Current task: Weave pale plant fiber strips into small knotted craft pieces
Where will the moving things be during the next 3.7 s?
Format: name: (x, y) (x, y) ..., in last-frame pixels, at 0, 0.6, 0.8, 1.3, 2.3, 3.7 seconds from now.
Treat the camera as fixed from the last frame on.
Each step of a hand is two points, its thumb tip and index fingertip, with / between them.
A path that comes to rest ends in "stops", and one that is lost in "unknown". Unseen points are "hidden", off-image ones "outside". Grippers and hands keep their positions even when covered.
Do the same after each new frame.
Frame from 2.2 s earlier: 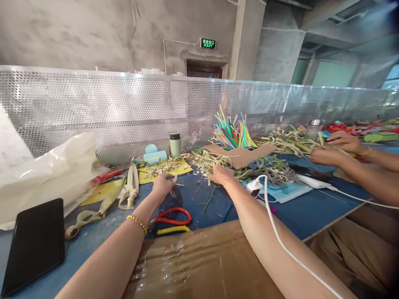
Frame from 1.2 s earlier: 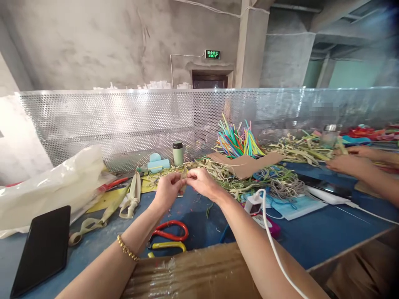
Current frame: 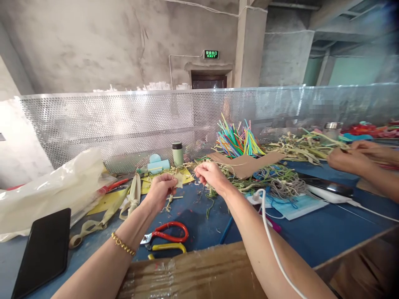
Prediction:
small pale husk piece: (178, 180) (184, 184) (186, 183) (183, 189) (179, 191) (159, 168)
left hand: (182, 181)/(177, 184) (189, 183)/(183, 188) (185, 180)/(182, 185) (182, 189)/(180, 197) (185, 185)/(183, 191) (167, 168)/(163, 173)
right hand: (194, 171)/(194, 173) (185, 173)/(188, 178) (188, 172)/(196, 180) (181, 181)/(185, 186) (209, 171)/(213, 162) (158, 256)/(152, 235)

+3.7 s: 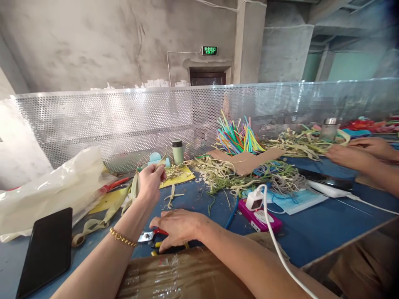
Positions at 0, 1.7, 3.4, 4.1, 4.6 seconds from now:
red and yellow handled scissors: (161, 238) (188, 178) (210, 189) (212, 198) (212, 198)
small pale husk piece: (160, 165) (171, 169) (177, 166) (185, 165) (186, 163)
left hand: (167, 165)/(164, 170) (173, 164)/(166, 170) (179, 166)/(177, 168) (183, 166)/(182, 171) (185, 166)/(185, 166)
right hand: (161, 252)/(154, 232) (174, 177)/(181, 175) (207, 186)/(207, 183) (185, 165)/(188, 170) (187, 165)/(188, 163)

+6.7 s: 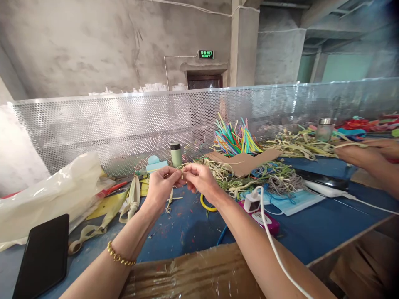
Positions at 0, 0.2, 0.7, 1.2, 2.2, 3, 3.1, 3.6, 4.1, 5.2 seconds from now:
small pale husk piece: (181, 169) (180, 170) (181, 169) (183, 181) (182, 218) stops
left hand: (184, 172)/(182, 176) (182, 170)/(181, 175) (181, 171)/(181, 173) (180, 183)/(182, 184) (176, 222)/(182, 220) (175, 223)/(180, 231) (175, 224)/(180, 231) (176, 223)/(180, 228) stops
right hand: (182, 174)/(181, 174) (180, 173)/(180, 174) (182, 170)/(183, 175) (184, 182)/(186, 187) (190, 220)/(189, 221) (184, 218)/(186, 226) (183, 222)/(188, 228) (186, 221)/(188, 225) (189, 219)/(189, 224) (188, 222)/(189, 220)

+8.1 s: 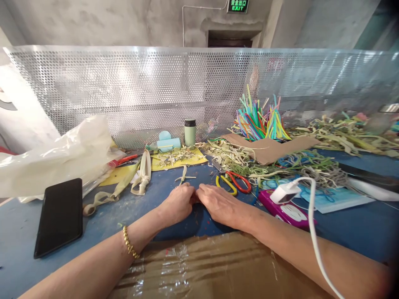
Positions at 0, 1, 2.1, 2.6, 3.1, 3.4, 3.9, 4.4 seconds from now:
right hand: (208, 201)/(200, 202) (207, 198)/(205, 206) (205, 199)/(207, 202) (205, 204)/(208, 200) (206, 193)/(208, 195) (206, 201)/(210, 208) (205, 202)/(205, 208) (205, 200)/(204, 204)

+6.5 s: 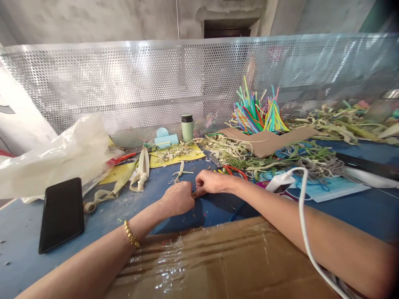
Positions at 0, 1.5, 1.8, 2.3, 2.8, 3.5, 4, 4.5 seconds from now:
left hand: (191, 196)/(190, 198) (187, 197)/(191, 200) (183, 197)/(188, 200) (187, 196)/(189, 202) (185, 196)/(189, 202) (184, 196)/(187, 200) (184, 195)/(189, 195) (187, 194)/(191, 202)
right hand: (193, 199)/(201, 193) (196, 193)/(199, 197) (199, 195)/(201, 199) (196, 194)/(199, 200) (197, 194)/(200, 200) (200, 197)/(200, 197) (199, 197)/(199, 194) (197, 192)/(202, 197)

